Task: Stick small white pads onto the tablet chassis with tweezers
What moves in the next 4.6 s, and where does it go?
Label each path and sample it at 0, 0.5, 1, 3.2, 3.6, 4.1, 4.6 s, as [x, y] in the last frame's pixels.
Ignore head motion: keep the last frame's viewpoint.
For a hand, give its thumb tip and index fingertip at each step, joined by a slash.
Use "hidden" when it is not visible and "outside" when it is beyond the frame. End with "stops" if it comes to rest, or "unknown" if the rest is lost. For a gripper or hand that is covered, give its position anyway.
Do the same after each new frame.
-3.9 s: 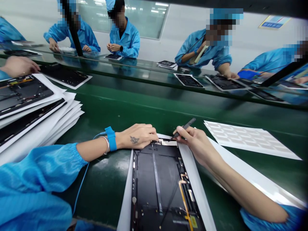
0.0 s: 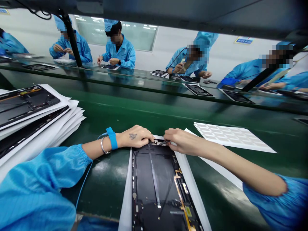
black tweezers: [165, 142] [179, 148] [169, 147] [243, 143] outside outside [296, 189]
nearly empty white backing sheet: [222, 166] [222, 166] [222, 166] [222, 166] [215, 168] [197, 176] [195, 179]
left hand: [146, 138]/[153, 143] [146, 138]/[154, 144] [149, 138]/[152, 143] [175, 138]/[181, 135] [212, 192]/[228, 181] [248, 196]/[261, 200] [245, 195]/[254, 201]
right hand: [169, 142]/[169, 147] [173, 148]/[166, 149] [165, 146]/[156, 142] [239, 143]/[215, 131] outside outside/[286, 190] [283, 182]/[272, 189]

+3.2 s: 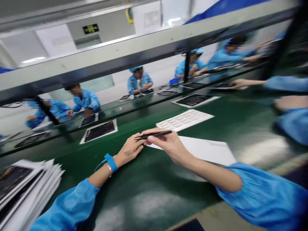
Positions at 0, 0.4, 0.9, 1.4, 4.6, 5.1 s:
black tweezers: [154, 135] [226, 134] [229, 143] [217, 143] hidden [166, 143]
nearly empty white backing sheet: [202, 150] [183, 156] [177, 171] [179, 177] hidden hidden
left hand: [145, 148]/[149, 142] [181, 177]/[188, 161] [202, 165]/[212, 162] [201, 165]/[212, 166] outside [145, 125]/[151, 121]
right hand: [148, 137]/[143, 134] [220, 130]/[213, 135] [220, 140]/[217, 146] [207, 143]/[213, 150] unknown

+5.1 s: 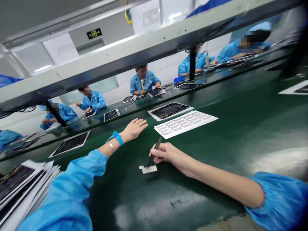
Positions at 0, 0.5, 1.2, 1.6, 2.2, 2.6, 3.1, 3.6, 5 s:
black tweezers: [154, 152] [160, 138] [166, 128] [135, 148] [132, 147] [132, 147] [132, 147] [131, 147] [132, 156]
black tablet chassis on white paper: [169, 110] [167, 109] [128, 149] [137, 204] [142, 202] stops
small white pad: [149, 169] [150, 148] [150, 134] [126, 162] [128, 161] [128, 160] [128, 160] [128, 160] [125, 161]
left hand: [141, 130]/[147, 126] [156, 116]/[157, 116] [132, 164]/[134, 167] outside [124, 164]/[129, 165] stops
right hand: [149, 151]/[151, 155] [157, 133]/[156, 141] [160, 127]/[161, 130] [128, 148]/[136, 150] [125, 147]/[135, 151] [126, 147]/[136, 151] [125, 147]/[136, 152] [125, 147]/[137, 152] [128, 157]/[129, 158]

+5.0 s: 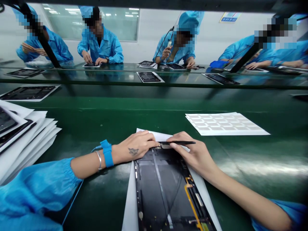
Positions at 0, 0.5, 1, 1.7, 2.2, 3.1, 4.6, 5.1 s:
black tweezers: [177, 142] [179, 148] [196, 138] [169, 143] [185, 132] [163, 147] [181, 141] [183, 141]
left hand: [151, 145]/[159, 146] [152, 145]/[156, 148] [153, 147]/[166, 148] [152, 148]/[162, 147] [151, 148]/[162, 149] [151, 148]/[155, 150] [167, 148]/[167, 145] [162, 146]/[162, 146]
right hand: [171, 143]/[167, 143] [174, 146]/[170, 146] [189, 136]/[185, 140] [170, 143]/[167, 148] [175, 134]/[168, 135] [165, 146]/[163, 151] [174, 140]/[173, 145] [177, 140]/[174, 144]

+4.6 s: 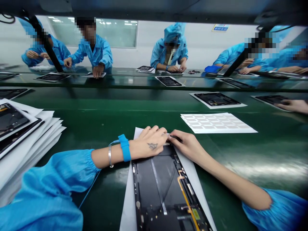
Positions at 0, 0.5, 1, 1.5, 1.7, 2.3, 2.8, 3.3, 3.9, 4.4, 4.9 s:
black tweezers: [175, 137] [177, 138] [166, 146] [200, 122] [208, 120] [202, 133] [173, 166] [172, 173] [180, 174] [212, 175] [225, 203]
black tablet chassis on white paper: [165, 187] [165, 187] [165, 187] [165, 187] [165, 187] [135, 94] [100, 94] stops
sheet of small white pads: [217, 123] [217, 123] [217, 123] [217, 123] [217, 123] [217, 123] [217, 123] [219, 118] [260, 123] [283, 171] [270, 169]
left hand: [162, 144]/[163, 141] [158, 142]/[158, 143] [147, 138]/[149, 141] [154, 136]/[157, 137] [164, 134]/[165, 132] [119, 86]/[115, 84] [164, 108]/[167, 104] [198, 124]/[196, 126] [234, 132]/[230, 135] [217, 170]/[227, 167] [170, 104]/[172, 100]
right hand: [169, 137]/[168, 141] [171, 137]/[170, 141] [166, 144]/[157, 145] [192, 118]/[183, 122] [202, 114]/[191, 119] [197, 130]/[188, 132] [175, 164]/[170, 166] [174, 176]/[171, 175] [177, 177]/[170, 170] [202, 176]/[186, 177] [230, 220]/[201, 196]

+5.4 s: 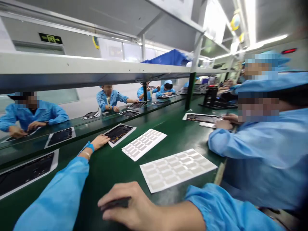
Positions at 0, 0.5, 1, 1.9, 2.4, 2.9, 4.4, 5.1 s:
black tweezers: [116, 204] [139, 137] [147, 155] [166, 169] [162, 171] [156, 168] [97, 177] [96, 178]
black tablet chassis on white paper: [118, 133] [85, 184] outside outside stops
small white pad: hidden hidden hidden hidden hidden [143, 181] [94, 200] [94, 201]
left hand: [111, 141]/[112, 141] [91, 193]/[95, 193] outside [159, 214]/[165, 199] [158, 214]/[164, 198] [122, 203]/[130, 183] [83, 209]/[89, 208] [83, 208]/[89, 207]
right hand: [101, 229]/[97, 213] [133, 133]/[133, 138] [138, 156]/[139, 157] [158, 171]/[163, 176] [155, 173]/[165, 180] [148, 166]/[154, 169] [87, 182]/[100, 184] [86, 183]/[100, 184]

